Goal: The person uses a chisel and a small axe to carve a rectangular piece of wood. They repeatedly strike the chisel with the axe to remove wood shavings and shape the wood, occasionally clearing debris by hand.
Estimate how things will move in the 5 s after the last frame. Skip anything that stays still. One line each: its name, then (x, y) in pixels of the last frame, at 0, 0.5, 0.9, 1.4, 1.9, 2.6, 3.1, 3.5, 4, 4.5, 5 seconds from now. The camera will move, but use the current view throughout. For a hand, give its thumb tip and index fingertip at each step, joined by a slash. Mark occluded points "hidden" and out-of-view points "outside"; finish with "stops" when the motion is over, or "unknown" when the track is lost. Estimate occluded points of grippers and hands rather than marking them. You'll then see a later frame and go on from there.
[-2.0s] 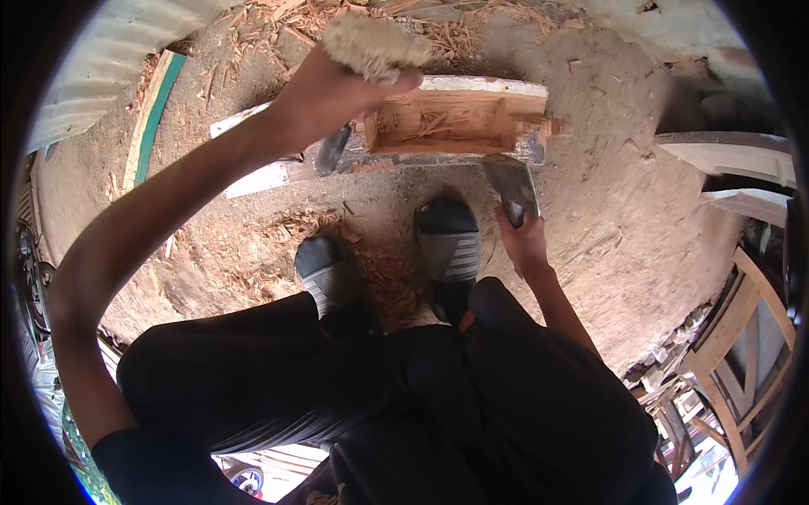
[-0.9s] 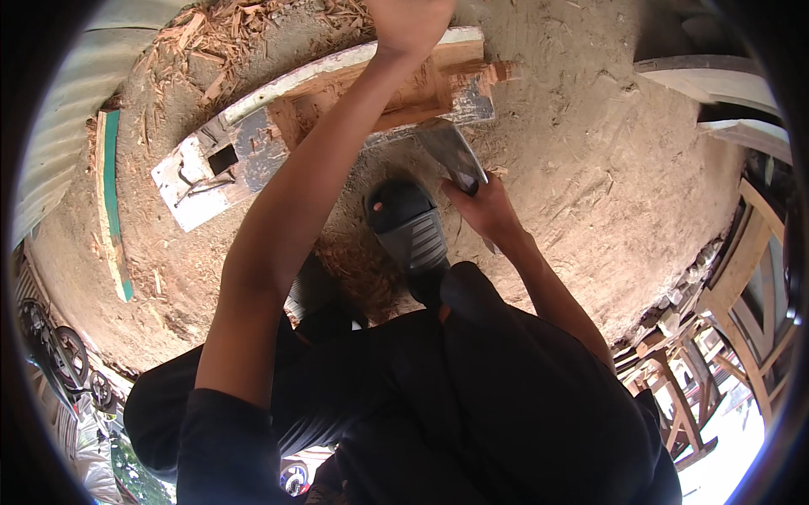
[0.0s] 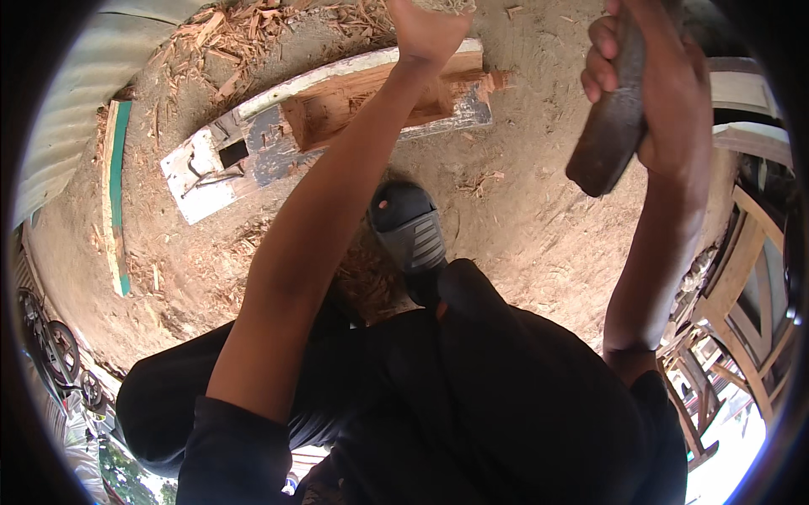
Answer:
chisel with frayed wooden handle: (442, 5) (444, 2) (450, 4) (445, 8) (431, 14) (427, 14) (448, 17) (449, 19) (450, 18) (419, 71) (412, 61)
small axe with dark handle: (626, 82) (671, 75) (581, 92) (539, 72) (534, 68) (532, 71) (503, 192) (500, 189) (546, 164) (482, 198) (479, 194)
left hand: outside (481, 10)/outside (498, 13)/outside (487, 14)/outside (494, 17)/outside (482, 28)/outside (471, 11)/outside (471, 13)/outside (477, 14)/outside outside outside

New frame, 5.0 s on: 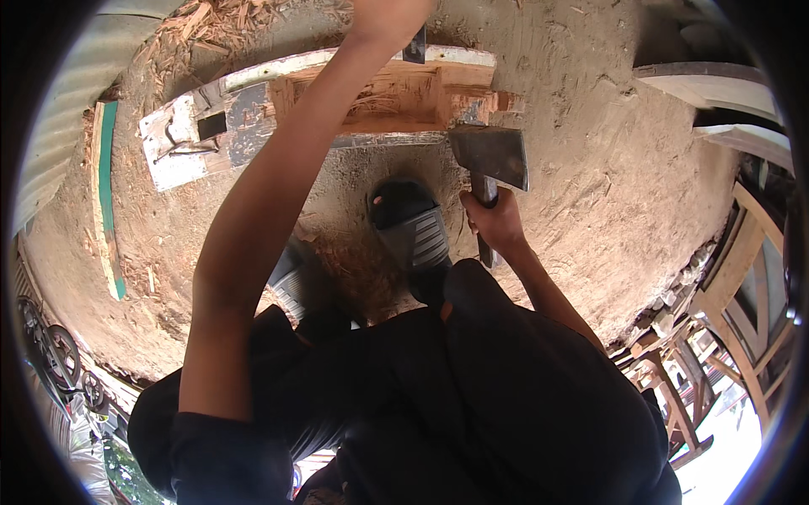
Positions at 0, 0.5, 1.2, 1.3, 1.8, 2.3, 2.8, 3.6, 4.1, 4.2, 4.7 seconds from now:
chisel with frayed wooden handle: (416, 43) (410, 12) (424, 6) (441, 3) outside (415, 3) (439, 9) (477, 22) (441, 3) (464, 14) (453, 5)
small axe with dark handle: (484, 184) (484, 186) (642, 83) (717, 122) (668, 112) (595, 147) (480, 49) hidden (489, 116) (527, 142) (487, 195)
left hand: outside (441, 4)/outside (458, 15)/outside (465, 14)/outside (455, 11)/outside (463, 18)/outside (469, 23)/outside (501, 35)/(472, 9) (482, 30)/(474, 16) (491, 23)/(473, 10) (487, 17)/outside
right hand: (465, 194)/(474, 210) (462, 192)/(470, 211) (610, 64)/(599, 98) (711, 34)/(690, 65) outside/(587, 40) outside/(548, 52) (458, 96)/(476, 118) unknown

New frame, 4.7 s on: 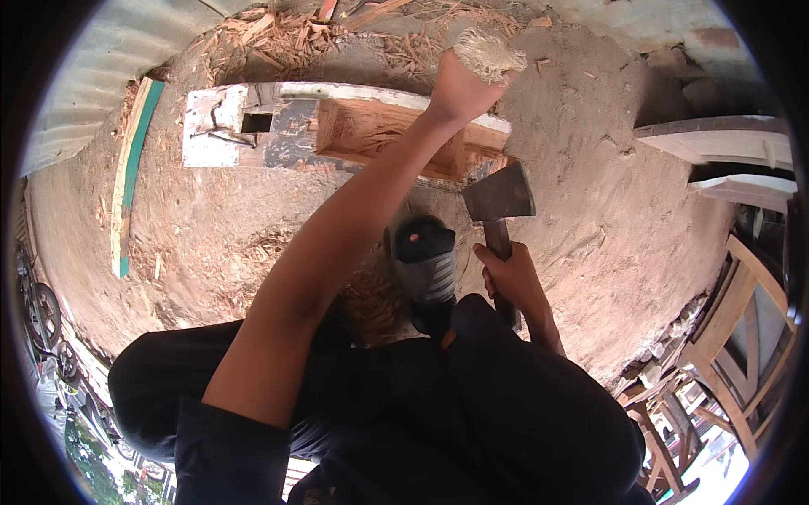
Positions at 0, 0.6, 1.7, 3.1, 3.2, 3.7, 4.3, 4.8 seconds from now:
chisel with frayed wooden handle: (487, 58) (481, 42) (391, 52) (424, 75) (430, 80) (460, 90) (488, 93) (482, 92)
small axe with dark handle: (497, 231) (498, 230) (492, 227) (513, 101) (511, 98) (520, 124) (522, 133) (691, 155)
left hand: (514, 72)/(497, 53) (510, 58)/(496, 46) (418, 27)/(410, 30) (490, 81)/(469, 42) (489, 82)/(466, 43) (498, 96)/(479, 59) (516, 114)/(485, 66) (511, 113)/(487, 74)
right hand: (476, 249)/(490, 266) (476, 245)/(488, 261) (481, 246)/(484, 251) (507, 123)/(520, 146) (504, 127)/(519, 149) (517, 149)/(532, 168) (517, 148)/(526, 162) (623, 151)/(614, 148)

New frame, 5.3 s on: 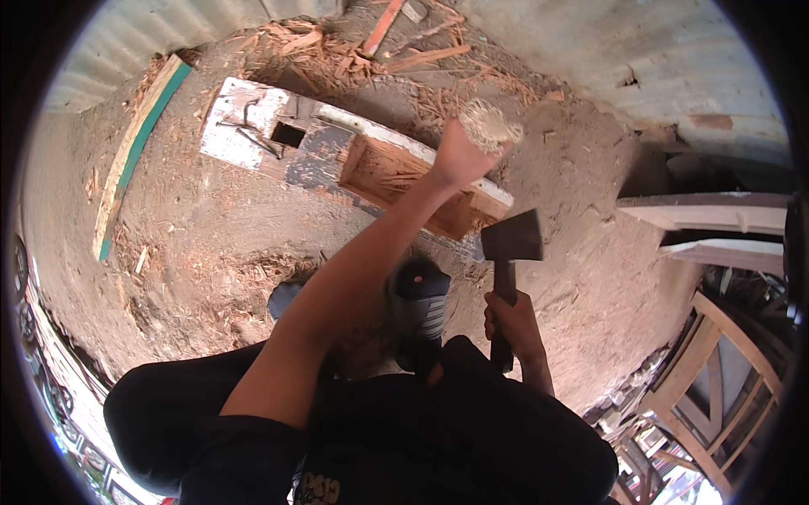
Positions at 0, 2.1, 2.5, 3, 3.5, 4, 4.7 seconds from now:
chisel with frayed wooden handle: (488, 129) (451, 124) (458, 121) (458, 125) (454, 114) (440, 110) (406, 127)
small axe with dark handle: (506, 274) (498, 268) (678, 196) (721, 149) (542, 198) (472, 291) (470, 286)
left hand: (510, 141)/(498, 117) (464, 121)/(461, 109) (482, 133)/(473, 109) (476, 132)/(469, 107) (480, 130)/(470, 104) (468, 126)/(464, 106) (431, 95)/(415, 116)
right hand: (489, 293)/(492, 305) (476, 284)/(480, 303) (639, 169)/(622, 195) (684, 130)/(655, 164) (515, 228)/(521, 247) (457, 300)/(460, 311) (455, 295)/(457, 306)

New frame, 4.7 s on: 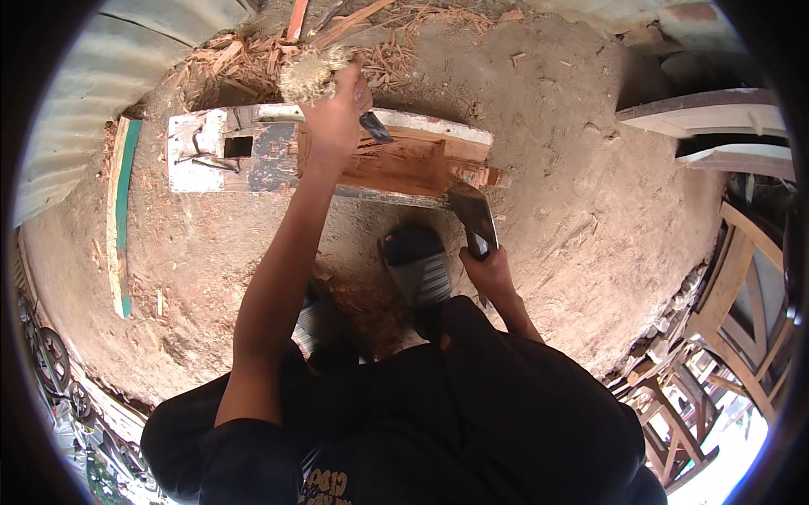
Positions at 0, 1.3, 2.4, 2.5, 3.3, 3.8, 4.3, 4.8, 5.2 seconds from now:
chisel with frayed wooden handle: (344, 98) (452, 88) (451, 70) (452, 80) (444, 67) (433, 83) (448, 97) (486, 107) (480, 112)
small axe with dark handle: (478, 237) (603, 147) (532, 135) (542, 160) (474, 246) (467, 241) (466, 242) (524, 220) (657, 169)
left hand: (358, 56)/(350, 84) (484, 100)/(457, 77) (489, 93)/(468, 66) (487, 91)/(465, 66) (475, 76)/(466, 65) (468, 94)/(453, 72) (473, 100)/(468, 101) (505, 122)/(481, 90) (508, 120)/(493, 90)
right hand: (463, 251)/(469, 261) (573, 175)/(570, 177) (526, 167)/(531, 176) (528, 191)/(530, 203) (461, 265)/(469, 276) (450, 259)/(455, 268) (447, 263)/(452, 274) (503, 240)/(501, 256) (601, 181)/(601, 201)

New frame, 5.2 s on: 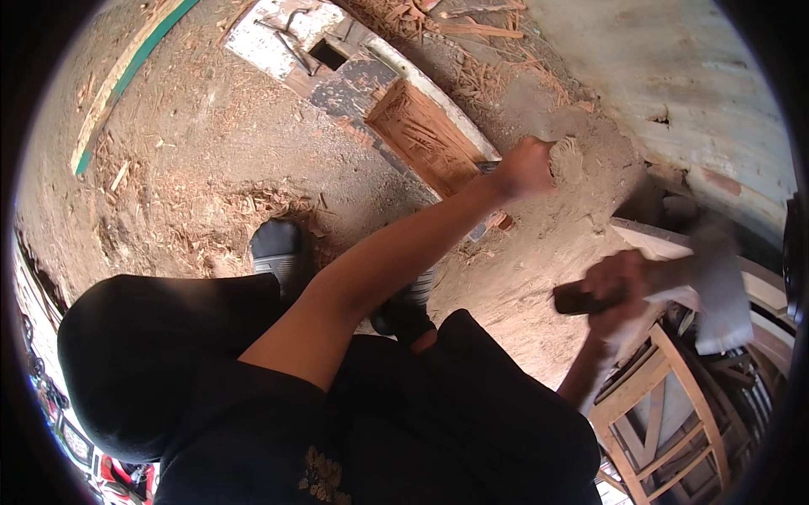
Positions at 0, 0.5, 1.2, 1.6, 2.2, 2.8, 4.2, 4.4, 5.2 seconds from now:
chisel with frayed wooden handle: (537, 164) (536, 175) (538, 169) (528, 173) (524, 164) (544, 153) (561, 130) stops
small axe with dark handle: (670, 278) (725, 325) (501, 269) (496, 272) (543, 249) (543, 249) (552, 199) (557, 178) (579, 204)
left hand: (554, 183)/(554, 153) (545, 189)/(552, 168) (558, 187)/(552, 163) (427, 134)/(461, 83) (394, 96)/(406, 57) (393, 103)/(406, 61) (404, 99)/(409, 58) stops
right hand: (622, 267)/(614, 279) (676, 276)/(662, 291) (488, 279)/(485, 293) (478, 281)/(482, 283) (540, 127)/(546, 145) (567, 122)/(566, 130) (559, 210)/(563, 199) (562, 201)/(569, 193) (557, 221)/(562, 229)

